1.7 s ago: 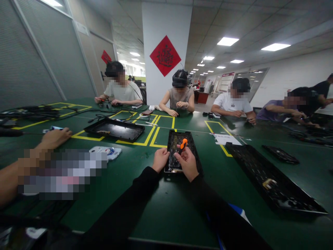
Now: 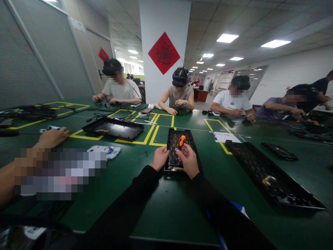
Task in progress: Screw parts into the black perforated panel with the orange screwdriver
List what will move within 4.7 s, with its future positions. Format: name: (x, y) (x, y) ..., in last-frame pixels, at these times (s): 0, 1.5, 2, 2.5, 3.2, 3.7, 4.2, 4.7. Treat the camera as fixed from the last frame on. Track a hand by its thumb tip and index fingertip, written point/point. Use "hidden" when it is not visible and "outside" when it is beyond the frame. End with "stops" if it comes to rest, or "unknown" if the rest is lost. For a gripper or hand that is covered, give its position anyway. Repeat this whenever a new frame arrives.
left hand: (169, 152)/(163, 154) (169, 151)/(163, 155) (173, 164)/(172, 162) (175, 169)/(173, 164) (174, 169)/(174, 167) unknown

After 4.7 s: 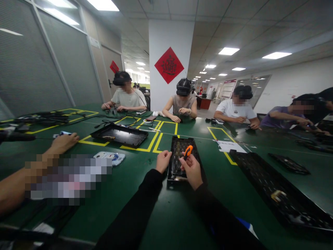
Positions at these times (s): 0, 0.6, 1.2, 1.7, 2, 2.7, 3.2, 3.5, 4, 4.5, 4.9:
left hand: (171, 153)/(167, 159) (172, 156)/(169, 161) (172, 156)/(168, 161) (172, 156)/(168, 161) (172, 156)/(168, 161) (172, 156)/(169, 161) (172, 156)/(169, 161) (172, 156)/(168, 161) (172, 156)/(168, 160) (172, 156)/(169, 161) (176, 170)/(174, 170)

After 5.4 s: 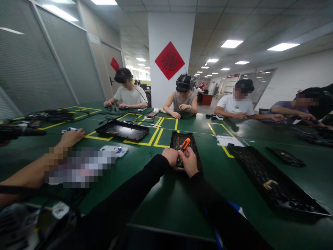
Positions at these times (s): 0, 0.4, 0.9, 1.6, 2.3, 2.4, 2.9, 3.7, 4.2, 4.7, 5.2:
orange-handled screwdriver: (185, 146) (188, 146) (190, 145) (193, 149) (188, 149) (189, 148) (192, 148) (188, 146) (185, 147) (182, 145) (185, 145)
left hand: (175, 168)/(176, 160) (174, 169)/(176, 168) (173, 164)/(175, 165) (175, 152)/(177, 151) (174, 152)/(177, 153) (175, 152)/(177, 153) (175, 153)/(178, 152) (171, 152)/(167, 157) (171, 152)/(167, 157) (171, 152)/(167, 157) (175, 156)/(174, 158)
right hand: (180, 151)/(180, 147) (182, 151)/(183, 146) (184, 149)/(185, 146) (188, 148)/(189, 147) (183, 151)/(183, 148) (184, 150)/(184, 148) (187, 149)/(187, 147) (184, 150)/(184, 149) (181, 151)/(180, 150) (180, 152)/(180, 147) (182, 151)/(182, 146)

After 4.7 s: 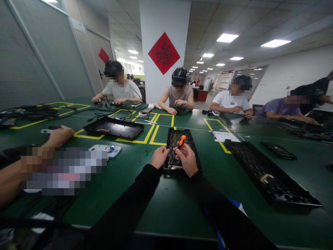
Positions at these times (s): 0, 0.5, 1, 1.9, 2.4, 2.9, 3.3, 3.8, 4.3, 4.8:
orange-handled screwdriver: (181, 143) (184, 142) (188, 142) (190, 141) (190, 141) (190, 141) (190, 141) (184, 143) (182, 144) (187, 143)
left hand: (169, 150)/(165, 155) (173, 154)/(172, 156) (173, 167)/(172, 165) (171, 166)/(174, 163) (170, 163)/(174, 164) (171, 165)/(173, 164) (171, 164)/(172, 164) (170, 163)/(171, 163) (172, 161)/(172, 162) (173, 147)/(173, 154)
right hand: (178, 150)/(178, 145) (181, 149)/(181, 143) (185, 147)/(185, 142) (186, 147)/(186, 142) (186, 146)/(186, 142) (186, 146)/(186, 142) (186, 146)/(186, 142) (179, 150)/(181, 146) (179, 151)/(181, 147) (183, 147)/(185, 145)

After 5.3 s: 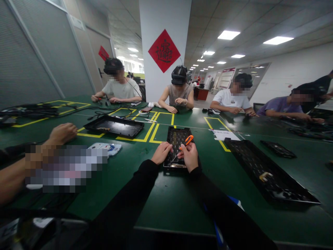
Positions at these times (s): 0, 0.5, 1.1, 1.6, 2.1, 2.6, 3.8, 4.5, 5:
orange-handled screwdriver: (187, 142) (186, 141) (186, 142) (185, 141) (194, 141) (190, 144) (190, 142) (198, 141) (197, 141)
left hand: (171, 145)/(172, 152) (172, 145)/(172, 152) (172, 149)/(172, 162) (171, 149)/(171, 162) (166, 142)/(164, 150) (168, 145)/(161, 149) stops
right hand: (182, 144)/(186, 144) (181, 145)/(185, 144) (181, 145)/(184, 144) (181, 145)/(184, 144) (189, 142)/(190, 141) (185, 145)/(187, 142) (185, 144)/(186, 144) (194, 143)/(194, 142) (193, 143)/(193, 142)

